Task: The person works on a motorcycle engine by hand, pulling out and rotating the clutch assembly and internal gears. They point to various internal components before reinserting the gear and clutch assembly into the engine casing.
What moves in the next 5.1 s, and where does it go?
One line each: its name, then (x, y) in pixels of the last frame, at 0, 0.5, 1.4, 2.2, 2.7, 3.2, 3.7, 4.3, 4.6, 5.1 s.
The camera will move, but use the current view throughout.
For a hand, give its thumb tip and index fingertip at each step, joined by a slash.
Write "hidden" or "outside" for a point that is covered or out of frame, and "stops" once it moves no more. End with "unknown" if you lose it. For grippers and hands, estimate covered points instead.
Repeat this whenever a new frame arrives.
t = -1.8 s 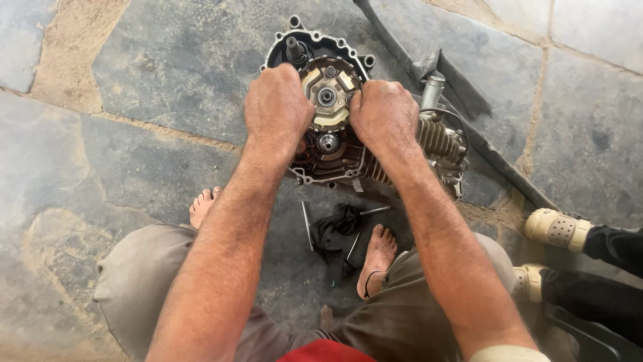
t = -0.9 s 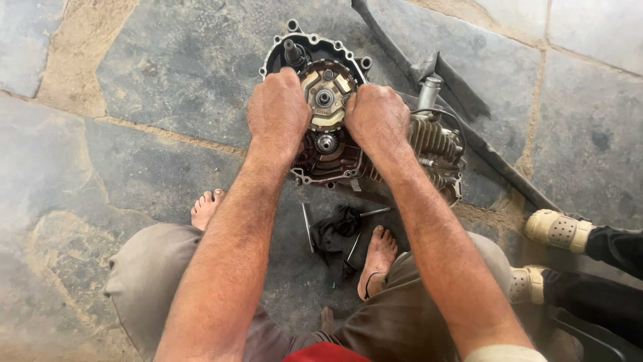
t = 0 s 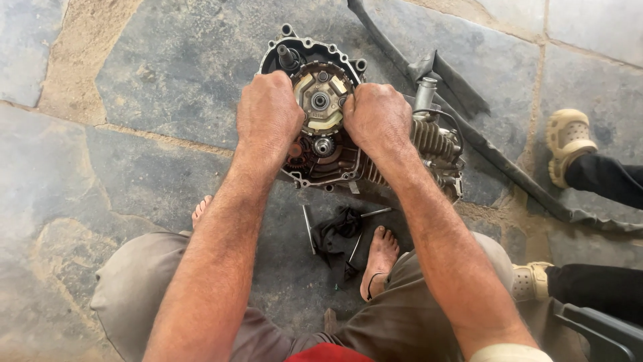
round metal clutch assembly: (320, 101) (319, 99) (311, 105) stops
left hand: (288, 101)/(285, 97) (289, 113)/(280, 113) (294, 87)/(270, 87) (276, 92)/(274, 97) (274, 99)/(271, 101) (282, 97)/(275, 105) (289, 101)/(276, 109) (275, 87)/(276, 96) (274, 98)/(275, 103) (281, 96)/(278, 102)
right hand: (348, 97)/(359, 110) (344, 81)/(353, 94) (330, 105)/(355, 115) (335, 113)/(346, 129) (337, 96)/(348, 115) (338, 96)/(347, 112) (335, 100)/(348, 118) (335, 113)/(348, 130) (337, 110)/(350, 127) (339, 102)/(350, 121)

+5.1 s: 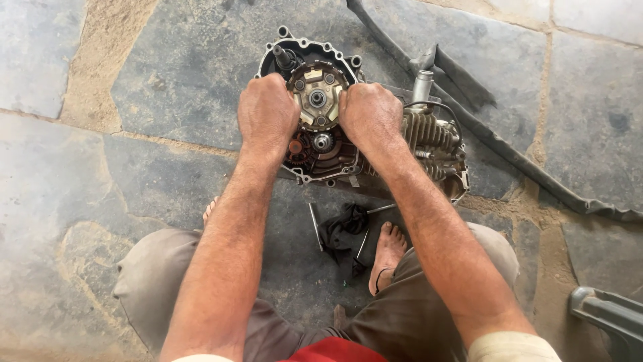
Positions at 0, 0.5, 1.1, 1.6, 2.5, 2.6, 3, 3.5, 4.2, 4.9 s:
left hand: (286, 88)/(283, 95) (284, 95)/(282, 103) (286, 75)/(284, 87) (283, 81)/(285, 89) (295, 77)/(288, 73) (295, 79)/(291, 81) (289, 73)/(288, 84) (289, 78)/(290, 88) (285, 86)/(287, 92) (286, 79)/(285, 85)

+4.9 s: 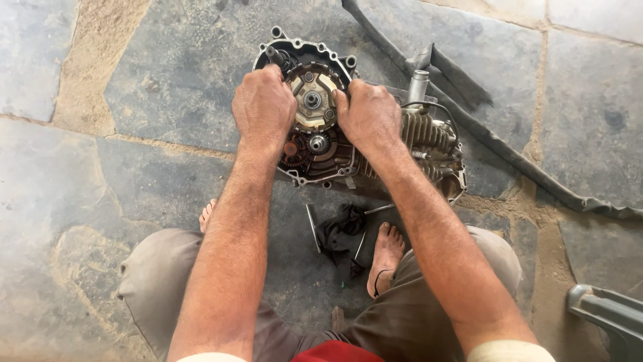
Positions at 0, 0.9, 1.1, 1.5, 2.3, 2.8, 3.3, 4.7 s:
round metal clutch assembly: (312, 100) (311, 97) (308, 94) (310, 98) (316, 107) (310, 96) (314, 96) (327, 91)
left hand: (281, 80)/(281, 85) (285, 76)/(278, 79) (283, 72)/(276, 78) (293, 66)/(280, 73) (290, 92)/(283, 93) (281, 82)/(280, 94) (294, 66)/(290, 75) (298, 79)/(294, 84)
right hand: (335, 93)/(351, 102) (342, 90)/(345, 104) (336, 89)/(342, 105) (331, 102)/(337, 117) (340, 86)/(363, 107) (338, 67)/(341, 87) (345, 94)/(344, 106) (330, 56)/(336, 49)

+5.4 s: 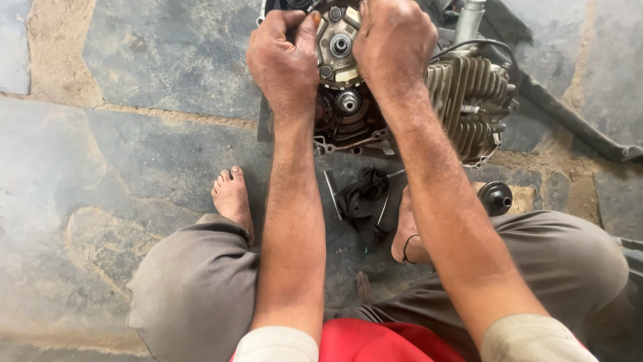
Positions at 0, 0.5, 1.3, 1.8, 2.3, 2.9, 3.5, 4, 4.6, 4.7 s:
round metal clutch assembly: (341, 45) (352, 48) (333, 27) (347, 33) (354, 27) (361, 28) (359, 41) (358, 42) (361, 44) (368, 47)
left hand: (312, 14)/(303, 20) (333, 11)/(318, 24) outside outside outside outside outside (324, 9)/outside (334, 15)/outside (340, 16)/outside
right hand: outside/(370, 5) (381, 7)/(386, 20) outside outside outside outside outside outside outside outside

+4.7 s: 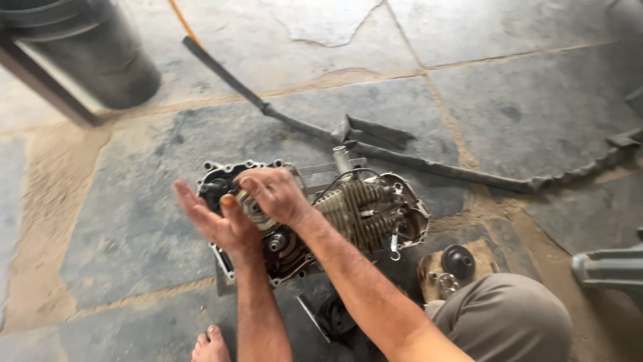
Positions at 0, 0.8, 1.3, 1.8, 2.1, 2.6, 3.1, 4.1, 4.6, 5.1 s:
round metal clutch assembly: (256, 208) (260, 212) (260, 212) (255, 209) (255, 210) (258, 210) (257, 208) (297, 222) (267, 208) (267, 208)
left hand: (227, 201)/(177, 186) (216, 206)/(182, 191) (211, 209)/(174, 192) (226, 211)/(186, 191) (226, 210)/(185, 192) (228, 207)/(195, 183) (223, 205)/(189, 185) (251, 195)/(220, 188) unknown
right hand: (248, 178)/(240, 181) (261, 165)/(248, 178) (270, 178)/(251, 180) (259, 167)/(248, 174) (262, 171)/(248, 177) (271, 172)/(256, 175) (267, 173)/(254, 175) (302, 185)/(297, 185) (371, 234)/(369, 215) (378, 221)/(383, 213)

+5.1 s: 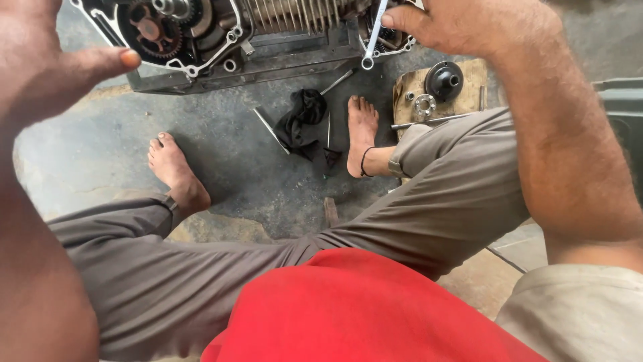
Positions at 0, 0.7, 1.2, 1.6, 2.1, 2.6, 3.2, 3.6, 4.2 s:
left hand: (139, 60)/(93, 3) (136, 99)/(83, 37) (140, 16)/outside (148, 1)/(116, 2) (130, 1)/outside (130, 8)/(121, 6) (137, 2)/(98, 27) (140, 12)/(113, 13) (118, 2)/(105, 3)
right hand: (393, 21)/(407, 7) (439, 21)/outside outside outside outside outside outside outside outside

